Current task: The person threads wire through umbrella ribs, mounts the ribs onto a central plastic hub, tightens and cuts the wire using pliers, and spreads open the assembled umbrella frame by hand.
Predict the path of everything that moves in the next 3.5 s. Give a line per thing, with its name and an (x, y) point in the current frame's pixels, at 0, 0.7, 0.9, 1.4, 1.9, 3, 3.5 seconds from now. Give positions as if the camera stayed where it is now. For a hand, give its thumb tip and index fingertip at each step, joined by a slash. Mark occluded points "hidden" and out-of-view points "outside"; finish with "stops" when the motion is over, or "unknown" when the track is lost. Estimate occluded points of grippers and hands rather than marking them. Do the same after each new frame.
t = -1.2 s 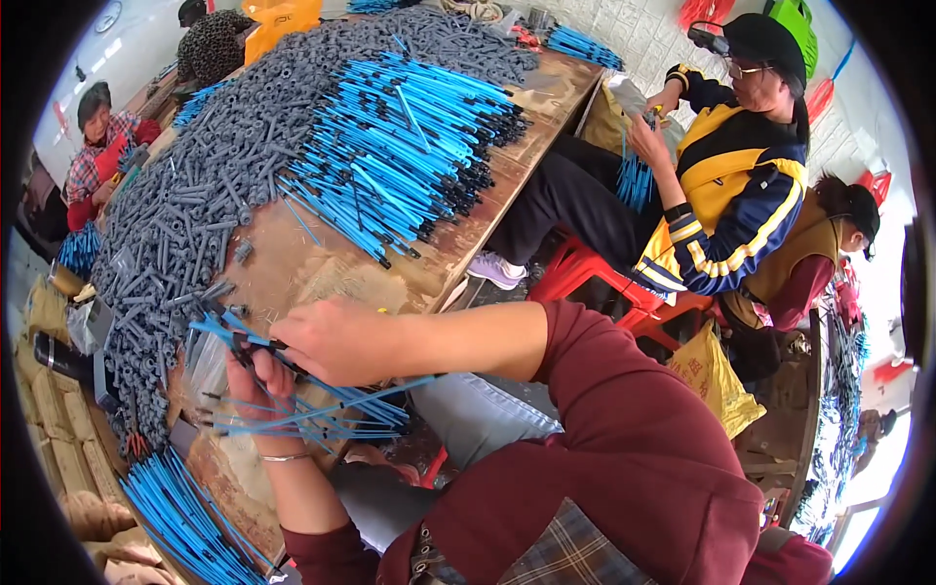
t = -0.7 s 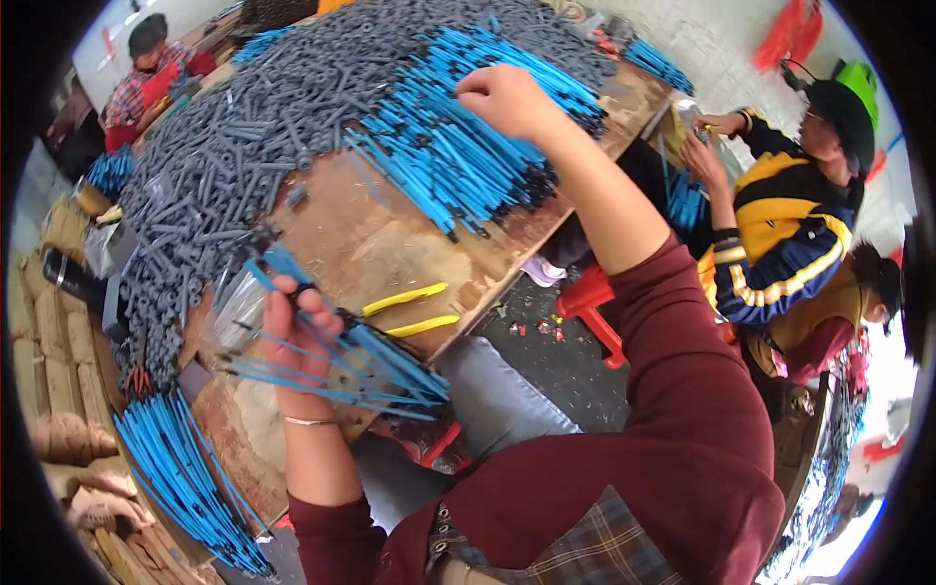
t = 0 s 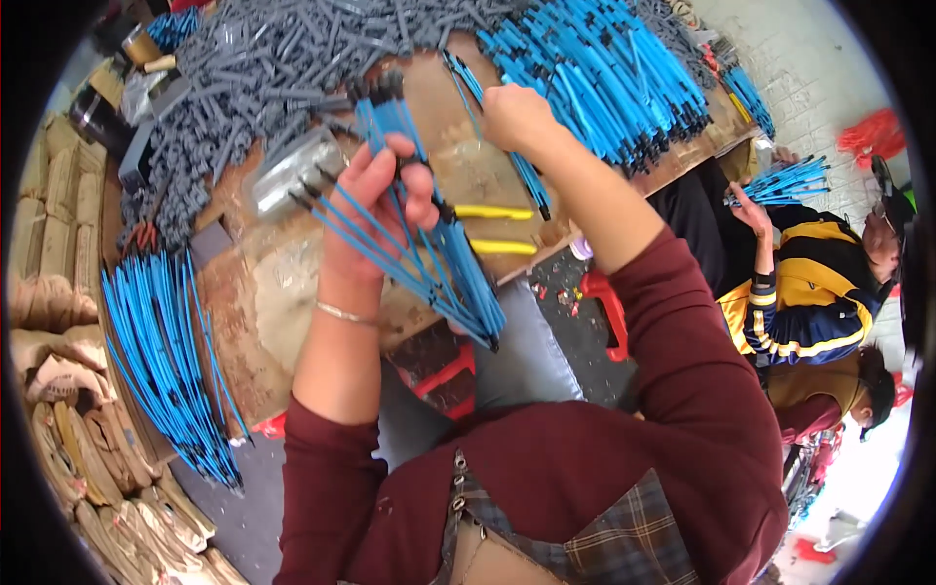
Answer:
small bunch of blue umbrella ribs: (500, 135) (495, 163) (499, 158) (505, 180) (477, 230) (506, 221) (450, 209)
left hand: (377, 155)/(402, 138) (379, 152)/(400, 139) (375, 153)/(398, 140) (375, 152)/(394, 137) (390, 180)/(403, 150) (359, 161)/(377, 152) (381, 155)/(391, 141)
right hand: (493, 114)/(498, 110) (471, 127)/(471, 115) (479, 122)/(487, 119) (506, 175)/(502, 168) (470, 203)/(478, 193) (460, 201)/(463, 192) (558, 69)/(576, 70)

